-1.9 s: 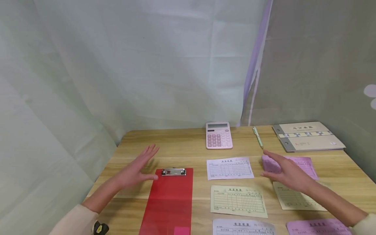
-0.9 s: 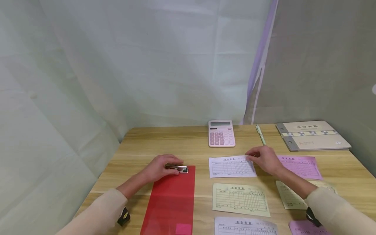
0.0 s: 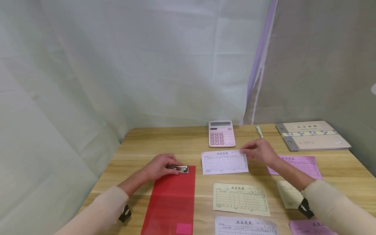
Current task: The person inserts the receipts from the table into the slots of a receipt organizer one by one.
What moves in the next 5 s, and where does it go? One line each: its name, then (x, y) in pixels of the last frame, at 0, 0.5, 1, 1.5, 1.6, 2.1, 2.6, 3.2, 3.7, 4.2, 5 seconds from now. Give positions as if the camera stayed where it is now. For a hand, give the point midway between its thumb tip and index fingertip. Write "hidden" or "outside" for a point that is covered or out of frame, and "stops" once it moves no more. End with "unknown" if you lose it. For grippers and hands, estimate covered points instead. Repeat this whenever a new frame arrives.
white receipt: (224, 162) (197, 173) (180, 188) (176, 186) (176, 186) (175, 186) (174, 180) stops
red clipboard: (171, 199) (171, 199) (171, 208) (170, 205) (171, 205) (170, 204) (170, 199) stops
right hand: (234, 152) (208, 159) (189, 174) (185, 173) (185, 173) (185, 173) (185, 172) (185, 171) (185, 172) (184, 172) (187, 170)

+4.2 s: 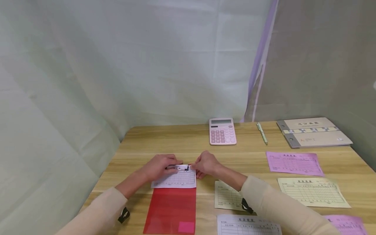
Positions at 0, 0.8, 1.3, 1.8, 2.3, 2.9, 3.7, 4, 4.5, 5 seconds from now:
yellow receipt: (231, 197) (231, 197) (231, 197) (231, 197) (231, 197) (249, 201) (247, 194) (247, 189) (224, 187) (196, 190)
right hand: (185, 170) (189, 168) (207, 150) (227, 150) (245, 175) (254, 187) (253, 180) (253, 175) (228, 167) (205, 173)

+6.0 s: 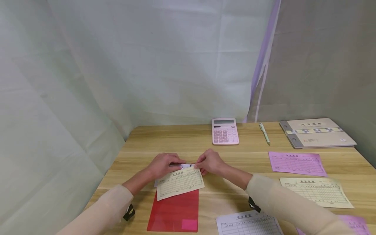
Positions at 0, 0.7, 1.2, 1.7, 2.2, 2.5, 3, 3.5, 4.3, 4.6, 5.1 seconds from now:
yellow receipt: (180, 182) (178, 181) (176, 175) stops
red clipboard: (175, 201) (175, 198) (174, 194) stops
right hand: (189, 169) (188, 169) (188, 168) (188, 168) (189, 168) (189, 167) (189, 165) (188, 169) (198, 165) (210, 161) (234, 169)

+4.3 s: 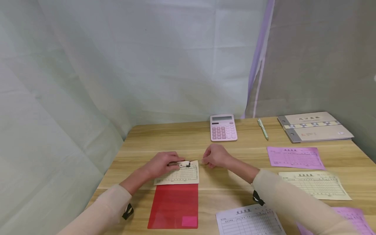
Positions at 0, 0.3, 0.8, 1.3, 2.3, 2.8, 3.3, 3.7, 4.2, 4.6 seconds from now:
white receipt: (250, 223) (250, 223) (250, 223) (250, 223) (250, 223) (236, 196) (225, 179) (225, 178) (226, 176) (213, 165)
right hand: (197, 162) (209, 158) (233, 165) (251, 193) (253, 205) (241, 182) (230, 168) (233, 163) (236, 165) (224, 153)

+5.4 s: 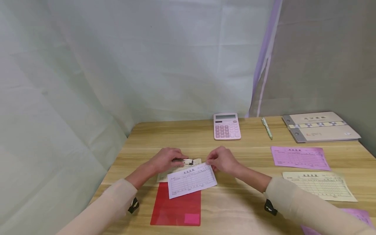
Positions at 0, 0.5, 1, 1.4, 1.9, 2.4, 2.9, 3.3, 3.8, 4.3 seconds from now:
white receipt: (192, 181) (180, 179) (180, 176) (179, 172) stops
red clipboard: (176, 201) (178, 198) (178, 193) stops
right hand: (200, 164) (189, 163) (190, 162) (190, 161) (190, 162) (193, 166) (193, 166) (193, 161) (191, 166) (191, 166)

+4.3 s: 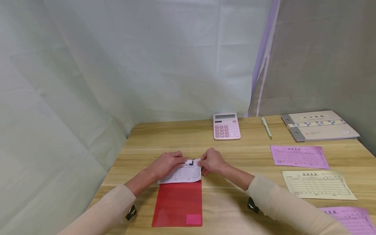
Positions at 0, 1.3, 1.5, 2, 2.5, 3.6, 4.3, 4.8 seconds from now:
pink receipt: (299, 157) (299, 157) (299, 157) (299, 157) (299, 157) (243, 163) (236, 171) (234, 173)
right hand: (191, 166) (279, 136) (299, 137) (316, 147) (318, 148) (255, 148) (245, 158) (242, 156)

